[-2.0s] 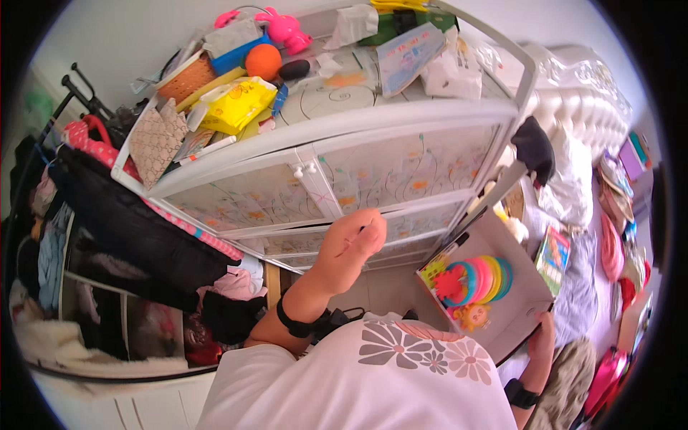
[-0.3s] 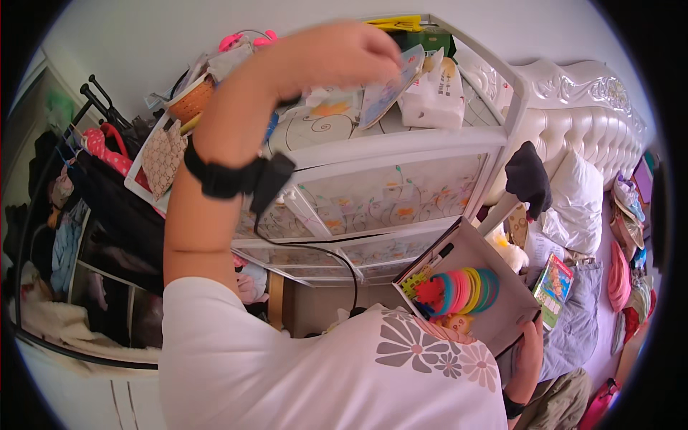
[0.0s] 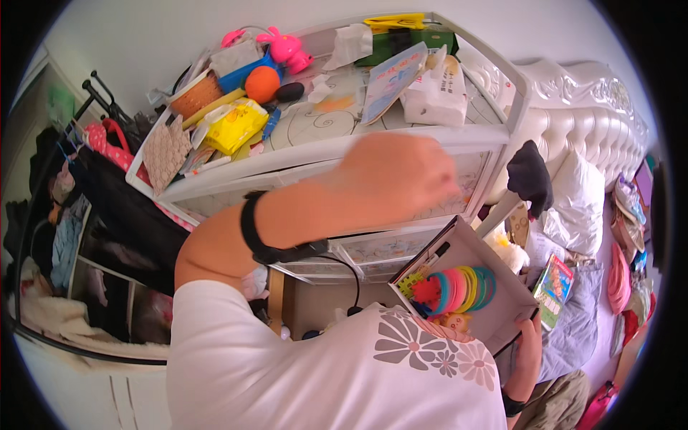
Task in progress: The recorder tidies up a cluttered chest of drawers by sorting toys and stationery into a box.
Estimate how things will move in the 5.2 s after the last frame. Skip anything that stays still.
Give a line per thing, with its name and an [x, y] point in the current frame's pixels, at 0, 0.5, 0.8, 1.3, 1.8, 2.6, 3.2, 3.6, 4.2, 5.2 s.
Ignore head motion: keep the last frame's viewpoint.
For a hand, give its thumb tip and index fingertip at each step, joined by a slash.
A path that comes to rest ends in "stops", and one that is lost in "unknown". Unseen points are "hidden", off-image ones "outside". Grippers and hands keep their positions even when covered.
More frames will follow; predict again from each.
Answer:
orange cardboard shoebox: [464, 286] [464, 289] [467, 293] [467, 300] [471, 320] [473, 311] [460, 297] stops
thin light-blue notebook: [392, 82] [390, 64] [371, 61] [385, 104] [385, 104] [385, 104] [379, 80] [375, 82] [362, 90] [366, 86]
small gray card-like item: hidden hidden [341, 96] [416, 160] [471, 276] hidden hidden hidden hidden hidden
left hand: [447, 202]/[440, 189] [356, 115]/[367, 105] [329, 93]/[349, 81] [410, 172]/[427, 158] [470, 276]/[477, 269] [456, 269]/[454, 269] [368, 95]/[358, 81] [367, 99]/[361, 82] [348, 78]/[351, 73] [341, 100]/[363, 79]
right hand: [523, 317]/[526, 293] [521, 323]/[523, 298] [523, 328]/[527, 303] [520, 335]/[525, 309] [515, 346]/[524, 314] [512, 342]/[521, 311] [513, 332]/[519, 305] stops

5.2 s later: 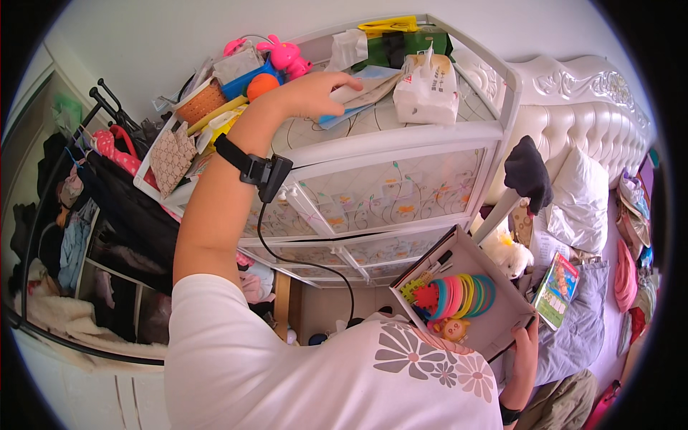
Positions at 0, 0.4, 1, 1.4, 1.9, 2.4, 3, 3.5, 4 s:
orange cardboard shoebox: [462, 296] [462, 297] [463, 295] [464, 294] [465, 287] [464, 287] [468, 286] [450, 272] [404, 282]
thin light-blue notebook: [360, 91] [360, 92] [361, 93] [358, 94] [344, 94] [352, 103] [207, 205] [283, 387] [302, 412]
left hand: [338, 106]/[359, 85] [345, 111]/[358, 91] [343, 115]/[358, 90] [340, 95]/[339, 91] [325, 39]/[322, 34] [356, 147]/[361, 117] [172, 239]/[171, 229] [286, 407]/[286, 406] [299, 419]/[301, 416]
right hand: [517, 330]/[522, 304] [516, 331]/[523, 305] [516, 330]/[522, 304] [518, 327]/[523, 302] [520, 322]/[524, 296] [518, 320]/[521, 295] [523, 296]/[524, 273] [490, 253]/[483, 230] [450, 282]/[445, 253]

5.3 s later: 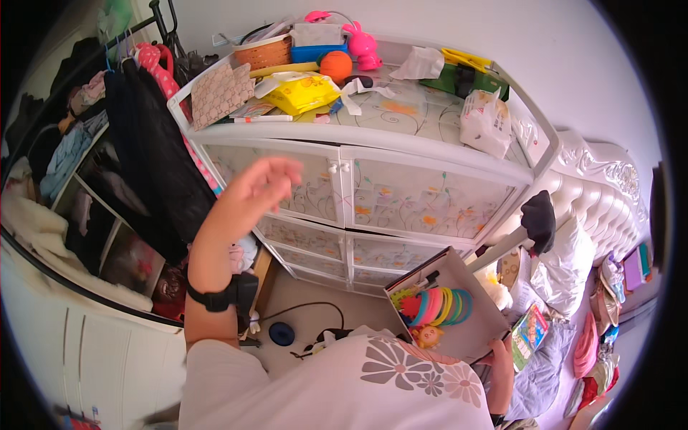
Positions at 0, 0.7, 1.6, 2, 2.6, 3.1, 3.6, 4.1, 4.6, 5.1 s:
orange cardboard shoebox: [448, 306] [462, 307] [459, 306] [453, 302] [457, 301] [452, 305] [439, 308] [371, 308] [324, 314] [350, 313]
crumpled white paper strip: [358, 94] [377, 77] [395, 53] [392, 68] [378, 22] [351, 263] [246, 317] [232, 404] [224, 404] hidden
left hand: [287, 178]/[297, 167] [375, 67]/[365, 71] [413, 30]/[413, 33] [408, 53]/[411, 54] outside [371, 257]/[390, 243] [243, 301]/[246, 305] [217, 398]/[227, 396] [198, 405]/[212, 405] [204, 318]/[213, 316]
right hand: [492, 339]/[496, 319] [498, 352]/[505, 336] [489, 353]/[498, 339] [488, 347]/[498, 331] [494, 345]/[502, 329] [495, 340]/[503, 320] [496, 331]/[502, 307] [425, 308]/[428, 279] [363, 310]/[368, 281] [408, 316]/[413, 288]

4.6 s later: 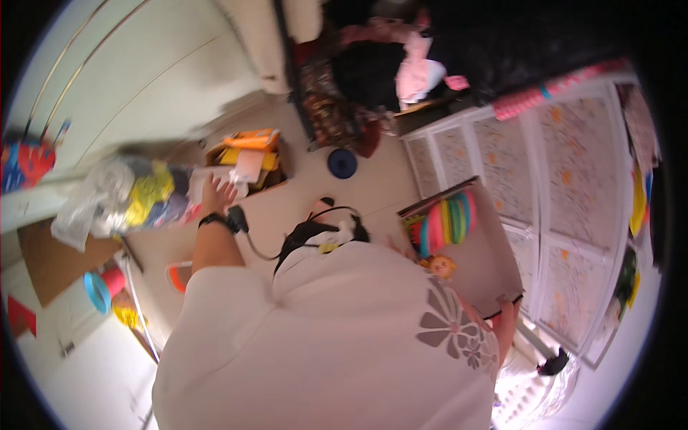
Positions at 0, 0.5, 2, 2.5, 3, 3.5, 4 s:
orange cardboard shoebox: [464, 247] [480, 272] [501, 343] [494, 335] [495, 318] [497, 305] [502, 292]
white soft tissue pack: [606, 318] [606, 318] [526, 323] [488, 320] stops
clear plastic wrapper: hidden hidden hidden [597, 327] [612, 315] [275, 215] [265, 241]
left hand: [208, 169]/[219, 175] [341, 106]/[350, 112] [525, 375]/[529, 372] [596, 324]/[599, 317] [613, 316]/[615, 316] [286, 205]/[285, 203] [259, 227]/[263, 233]
right hand: [504, 297]/[514, 277] [499, 319]/[510, 305] [484, 379]/[484, 371] [467, 378]/[470, 373] [477, 366]/[481, 358] [509, 350]/[513, 337] [523, 336]/[527, 320]

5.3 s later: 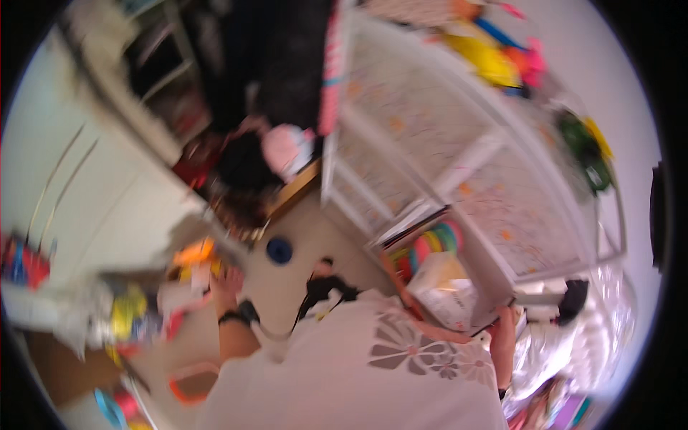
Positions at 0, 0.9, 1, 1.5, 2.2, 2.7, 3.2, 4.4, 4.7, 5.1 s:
orange cardboard shoebox: [441, 269] [464, 297] [464, 297] [465, 292] [548, 214] [569, 158] [561, 161] stops
blue ribbon strap: hidden [508, 90] [505, 91] [587, 82] [606, 105] [605, 126] [611, 230] [564, 260] [584, 254] hidden
left hand: [207, 267]/[221, 261] [499, 86]/[501, 82] [498, 86]/[499, 83] [559, 50]/[560, 51] [554, 67]/[572, 73] [534, 45]/[537, 68] [590, 167]/[572, 188] [557, 248]/[561, 240] [560, 260]/[586, 244] [464, 140]/[486, 126]
right hand: [502, 303]/[502, 288] [478, 353]/[484, 341] [477, 354]/[482, 343] [478, 350]/[483, 340] [604, 281]/[587, 265] [604, 228]/[595, 217] [575, 241]/[561, 226] [560, 259]/[555, 257] [591, 262]/[583, 261] unknown

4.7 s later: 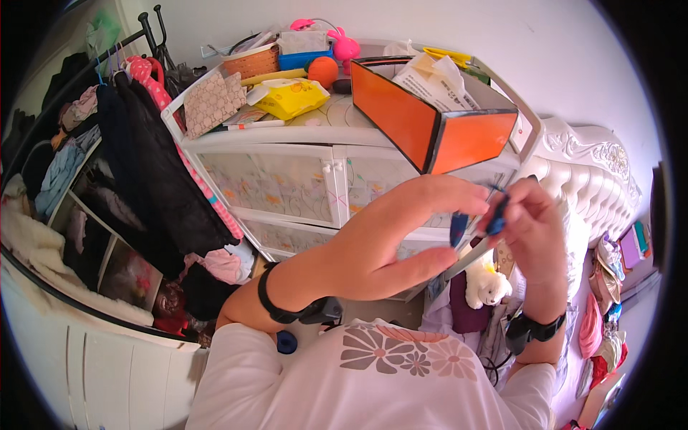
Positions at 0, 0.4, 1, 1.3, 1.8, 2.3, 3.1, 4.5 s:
white soft tissue pack: [435, 84] [435, 84] [435, 84] [435, 84] [435, 84] [435, 84] [467, 59] [459, 106]
blue ribbon strap: [489, 215] [551, 47] hidden hidden hidden hidden hidden hidden
black oval object: [342, 86] [342, 86] [342, 86] [342, 86] [350, 70] [388, 64] [379, 88] hidden
left hand: [455, 253]/[480, 210] [306, 203]/[319, 171] [276, 162]/[280, 159] [275, 166]/[283, 165] [269, 175]/[278, 170] [267, 170]/[273, 161] [262, 156]/[261, 155] [367, 15]/[364, 13]
right hand: [512, 202]/[506, 204] [574, 40]/[559, 33] [446, 20]/[462, 11] [350, 85]/[359, 71] [360, 82]/[370, 63] [396, 70]/[405, 67] [482, 47]/[473, 33] [480, 164]/[481, 117]

